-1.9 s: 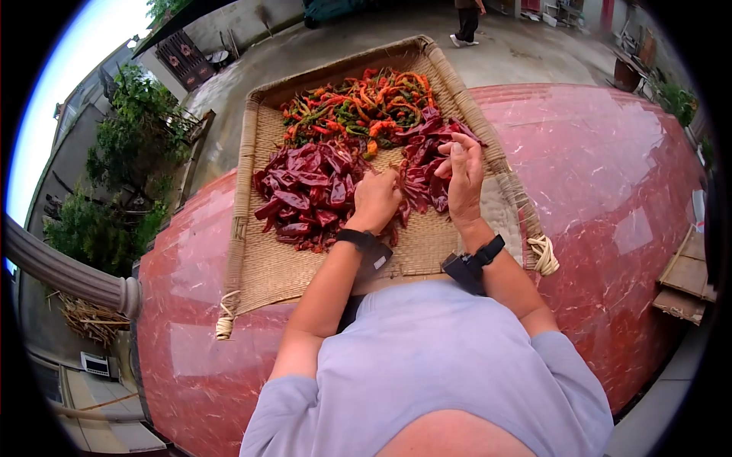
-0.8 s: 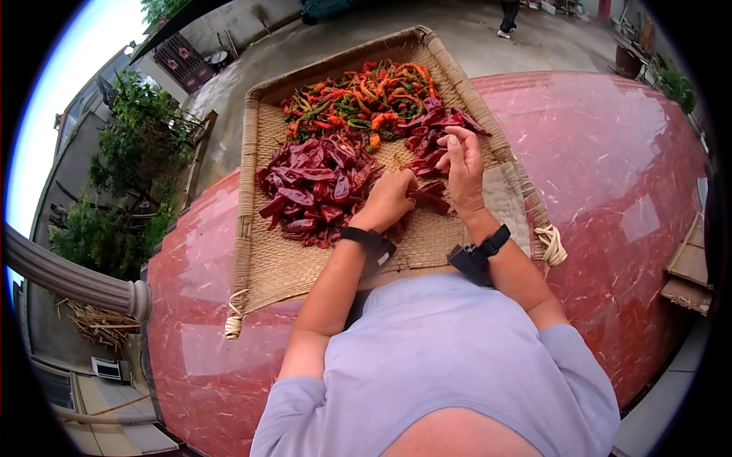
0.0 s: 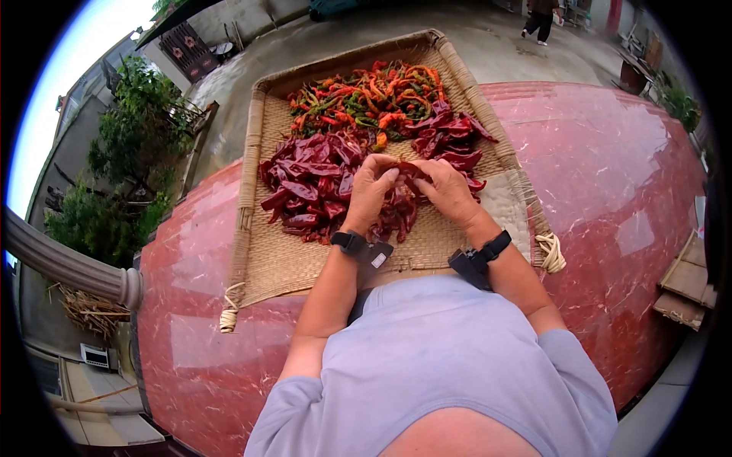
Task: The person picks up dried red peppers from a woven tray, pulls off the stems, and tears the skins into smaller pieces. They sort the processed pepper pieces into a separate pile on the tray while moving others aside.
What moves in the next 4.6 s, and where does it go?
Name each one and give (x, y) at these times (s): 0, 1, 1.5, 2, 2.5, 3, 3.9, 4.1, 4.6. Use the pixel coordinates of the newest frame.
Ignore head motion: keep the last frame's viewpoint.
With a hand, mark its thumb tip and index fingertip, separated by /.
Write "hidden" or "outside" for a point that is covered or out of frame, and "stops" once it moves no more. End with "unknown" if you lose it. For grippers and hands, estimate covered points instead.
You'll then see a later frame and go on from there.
dried dark red pepper: hidden hidden hidden (428, 172) (419, 170) (423, 156) hidden hidden hidden
dried dark red pepper: hidden hidden hidden hidden hidden hidden (424, 172) (419, 169) (347, 146)
left hand: (396, 169)/(395, 161) (315, 162)/(304, 154) (446, 204)/(424, 188) (423, 185)/(415, 175) (409, 180)/(408, 169) (427, 171)/(422, 149) (381, 165)/(374, 153) (408, 180)/(401, 160) (344, 155)/(334, 152)
right hand: (417, 178)/(410, 161) (467, 138)/(459, 133) (472, 139)/(465, 133) (462, 142)/(455, 135) (437, 179)/(433, 159) (433, 154)/(438, 139) (442, 170)/(432, 155) (436, 169)/(431, 158) (480, 135)/(478, 129)

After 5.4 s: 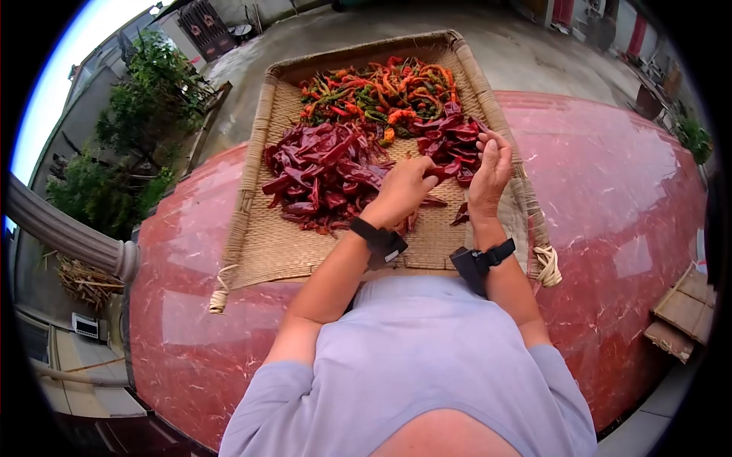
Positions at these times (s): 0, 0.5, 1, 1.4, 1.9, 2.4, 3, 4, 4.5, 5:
left hand: (435, 182)/(432, 173) (342, 156)/(326, 136) (464, 216)/(469, 202) (401, 175)/(390, 168) (413, 174)/(411, 162) (422, 175)/(418, 160) (433, 208)/(432, 191) (416, 193)/(419, 178) (414, 183)/(415, 164) (387, 166)/(390, 153)
right hand: (494, 141)/(485, 132) (453, 147)/(457, 131) (463, 147)/(465, 130) (458, 150)/(461, 133) (453, 180)/(448, 163) (448, 154)/(446, 140) (447, 159)/(448, 145) (426, 197)/(426, 185) (411, 173)/(409, 158) (445, 175)/(446, 156)

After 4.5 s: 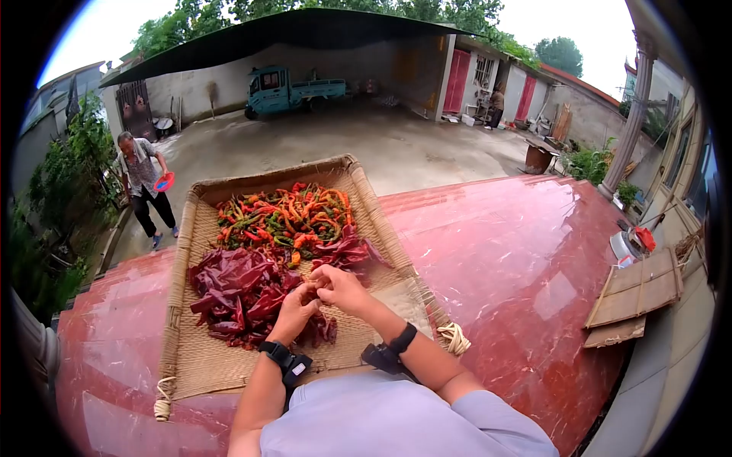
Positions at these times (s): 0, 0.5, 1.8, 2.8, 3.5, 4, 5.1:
dried dark red pepper: hidden hidden hidden hidden hidden (351, 258) (315, 291)
left hand: (323, 298)/(322, 282) (300, 286)/(301, 276) (278, 276)/(243, 261) (288, 284)/(280, 270) (298, 285)/(293, 276) (281, 281)/(267, 265) (304, 285)/(294, 268)
right hand: (319, 290)/(317, 278) (348, 287)/(346, 271) (326, 280)/(329, 268) (327, 267)/(321, 256) (303, 288)/(299, 279) (356, 266)/(354, 255) (326, 284)/(324, 283)

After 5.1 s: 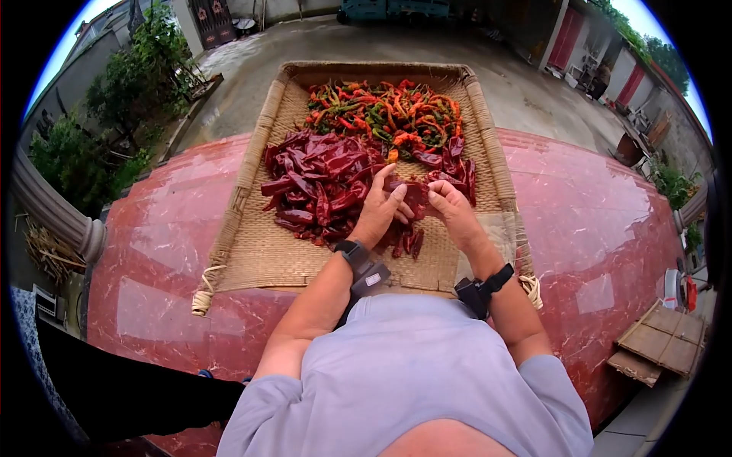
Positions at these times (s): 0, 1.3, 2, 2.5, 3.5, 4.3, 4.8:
dried dark red pepper: hidden hidden hidden (442, 202) (438, 178) hidden hidden
left hand: (405, 186)/(394, 165) (405, 167)/(389, 132) (447, 190)/(444, 178) (421, 184)/(415, 163) (441, 190)/(430, 182) (440, 197)/(433, 175) (366, 146)/(342, 133)
right hand: (428, 191)/(425, 189) (454, 206)/(458, 195) (452, 194)/(446, 190) (440, 215)/(451, 194) (443, 196)/(447, 186) (447, 201)/(449, 188) (440, 212)/(448, 199)

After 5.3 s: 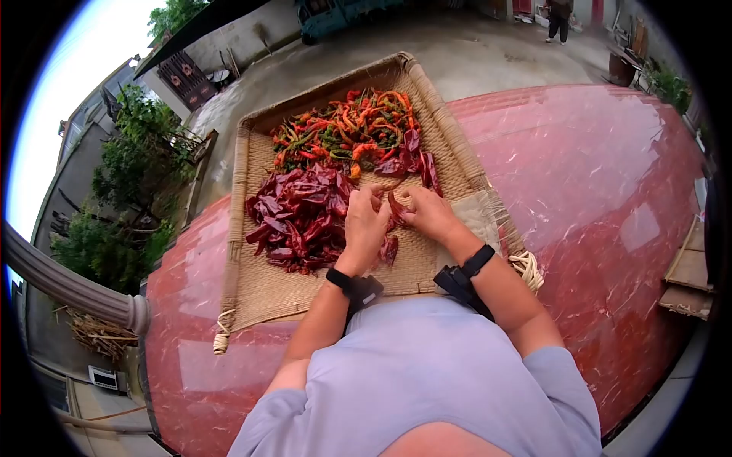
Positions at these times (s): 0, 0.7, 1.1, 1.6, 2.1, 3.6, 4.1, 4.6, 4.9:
dried dark red pepper: hidden (394, 183) (313, 173) hidden hidden hidden hidden hidden hidden
dried dark red pepper: hidden hidden (429, 162) (416, 168) (395, 180) hidden hidden hidden hidden
left hand: (386, 204)/(377, 187) (392, 197)/(377, 183) (324, 175)/(314, 161) (379, 194)/(372, 176) (396, 190)/(397, 189) (358, 186)/(354, 173) (381, 212)/(380, 200) (374, 210)/(374, 200) (371, 196)/(366, 194)
right hand: (406, 216)/(407, 196) (403, 194)/(406, 172) (427, 186)/(426, 163) (423, 186)/(426, 178) (397, 196)/(397, 171) (414, 192)/(416, 176) (405, 200)/(405, 195) (401, 173)/(390, 162) (389, 184)/(384, 170)

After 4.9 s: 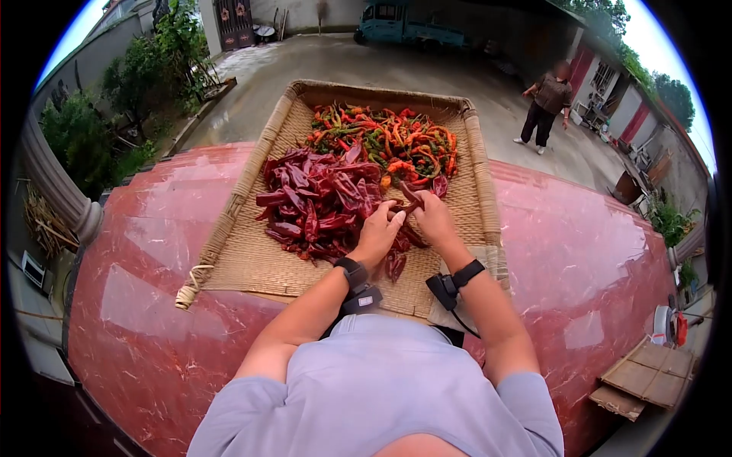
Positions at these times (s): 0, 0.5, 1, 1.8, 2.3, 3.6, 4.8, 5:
dried dark red pepper: (439, 186) (440, 186) (388, 192) hidden hidden hidden hidden hidden
dried dark red pepper: hidden hidden hidden hidden (446, 224) (426, 220) (430, 200) (423, 198)
left hand: (403, 213)/(395, 209) (396, 191)/(386, 182) (384, 193)/(384, 178) (399, 220)/(400, 213) (393, 215)/(391, 207) (403, 223)/(408, 219) (428, 208)/(428, 204) (422, 203)/(421, 201)
right hand: (416, 208)/(416, 194) (435, 197)/(438, 186) (447, 193)/(449, 196) (434, 202)/(432, 195) (433, 171)/(438, 153) (432, 224)/(430, 219) (438, 209)/(438, 196) (441, 207)/(441, 197)

